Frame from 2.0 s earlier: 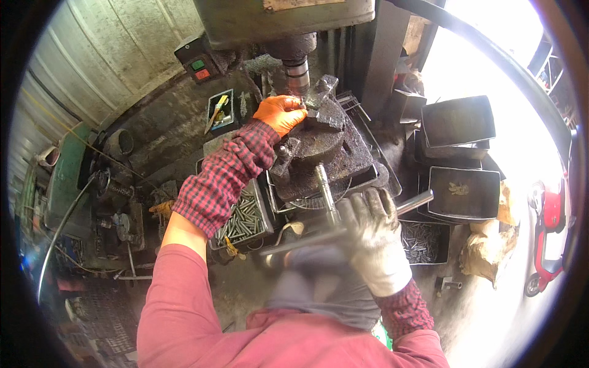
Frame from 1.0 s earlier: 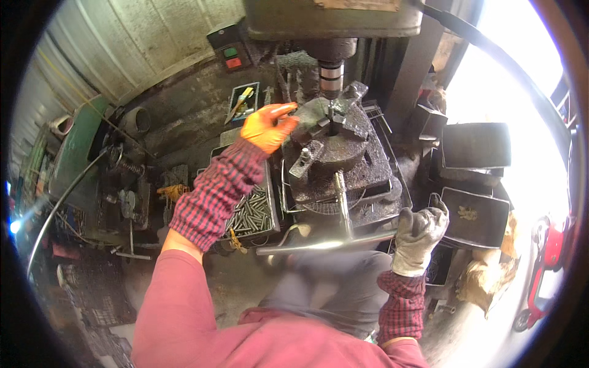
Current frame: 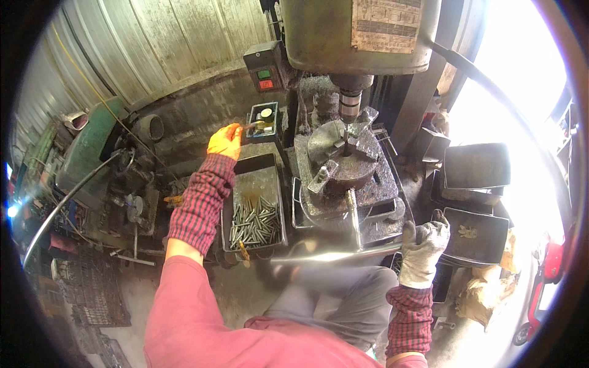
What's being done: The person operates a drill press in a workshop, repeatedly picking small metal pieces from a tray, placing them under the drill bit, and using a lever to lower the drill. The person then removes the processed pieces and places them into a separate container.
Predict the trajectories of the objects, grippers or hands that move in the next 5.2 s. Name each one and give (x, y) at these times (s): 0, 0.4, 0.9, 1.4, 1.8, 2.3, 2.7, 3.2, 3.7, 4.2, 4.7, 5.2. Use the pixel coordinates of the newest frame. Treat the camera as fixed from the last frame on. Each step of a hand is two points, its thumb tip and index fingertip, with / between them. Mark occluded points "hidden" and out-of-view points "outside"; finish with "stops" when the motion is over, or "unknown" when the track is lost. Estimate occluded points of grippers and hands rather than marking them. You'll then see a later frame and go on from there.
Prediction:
long drill press feed lever: (520, 124) (520, 124) (520, 124) (520, 124) (559, 197) (543, 278) (532, 251) (517, 222) (514, 231) (509, 230) (506, 244) (502, 240)
small oil brush: (250, 127) (291, 140) (262, 114) (255, 123) stops
left hand: (239, 128)/(236, 125) (261, 148)/(266, 142) (242, 125)/(244, 121) (251, 139)/(227, 126) (222, 259)/(222, 254) (217, 312)/(215, 317) (222, 303)/(222, 309) (220, 308)/(220, 313) (219, 308)/(220, 313) (218, 307)/(219, 312) (216, 307)/(217, 312) (221, 310)/(221, 315)

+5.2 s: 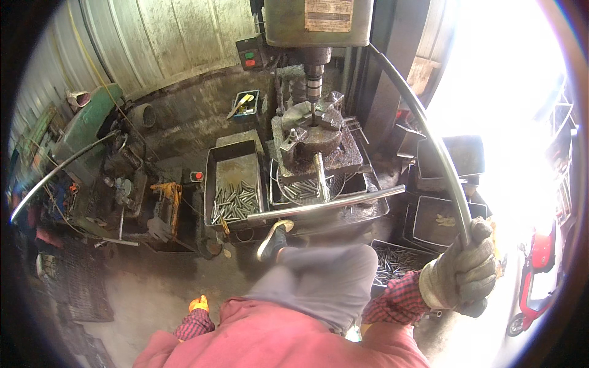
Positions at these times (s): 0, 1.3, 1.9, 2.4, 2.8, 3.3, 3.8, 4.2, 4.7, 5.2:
long drill press feed lever: (433, 136) (451, 117) (463, 117) (470, 122) (472, 119) (473, 118) (478, 113) (478, 113) (488, 113) (486, 98)
air blow gun with thin nozzle: (225, 225) (225, 225) (224, 224) (228, 187) (280, 130) (249, 143) (275, 132) (286, 126) (273, 117) (214, 223)
left hand: (202, 294)/(202, 301) (211, 293)/(211, 301) (236, 238)/(221, 213) (232, 198)/(221, 177) (284, 140)/(270, 124) (252, 153)/(243, 138) (278, 144)/(268, 133) (290, 133)/(275, 128) (279, 127)/(271, 116) (221, 224)/(213, 214)
right hand: (486, 223)/(478, 247) (513, 213)/(503, 247) (529, 199)/(517, 243) (541, 269)/(536, 252) (548, 257)/(534, 261) (558, 257)/(540, 264) unknown

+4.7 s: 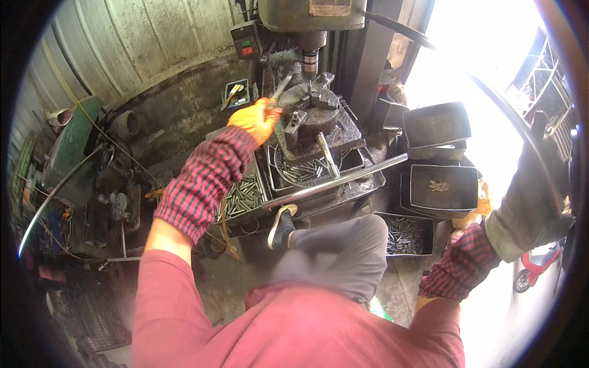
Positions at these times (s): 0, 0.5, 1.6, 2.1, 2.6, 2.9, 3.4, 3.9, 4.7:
steel T-handle chuck key: (338, 180) (338, 180) (331, 161) (333, 196) (330, 192) (329, 197) (328, 194) (327, 193) (331, 195)
long drill press feed lever: (480, 85) (467, 71) stops
air blow gun with thin nozzle: (272, 103) (219, 221) stops
small metal pin: (309, 89) (309, 89) (309, 89) (308, 91) (308, 90) (283, 98) (297, 90) (304, 95) (309, 93)
left hand: (278, 112)/(267, 103) (225, 220)/(215, 212) (312, 210)/(312, 189) (312, 102)/(307, 97) (305, 93)/(305, 91) (277, 95)/(273, 95) (291, 86)/(291, 85) (299, 96)/(300, 93) (307, 102)/(305, 98)
right hand: (568, 214)/(564, 159) (488, 189)/(468, 168) (338, 122)/(333, 128) (281, 215)/(286, 178) (312, 215)/(302, 188) (351, 226)/(348, 204) (366, 230)/(368, 208) (363, 226)/(364, 205) (354, 184)/(357, 157)

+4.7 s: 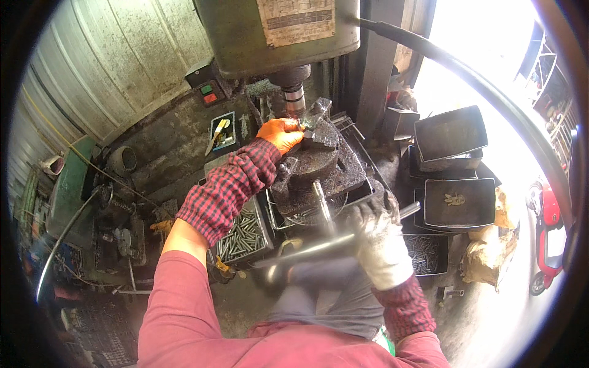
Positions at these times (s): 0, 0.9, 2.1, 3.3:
steel T-handle chuck key: (333, 242) (335, 244) (342, 221) (349, 217)
left hand: (301, 136)/(299, 131) (296, 134)/(292, 118) (210, 212)/(208, 202) (222, 219)/(218, 207)
right hand: (356, 236)/(359, 209) (373, 202)/(381, 209) (432, 272)/(434, 256) (366, 283)/(368, 276)

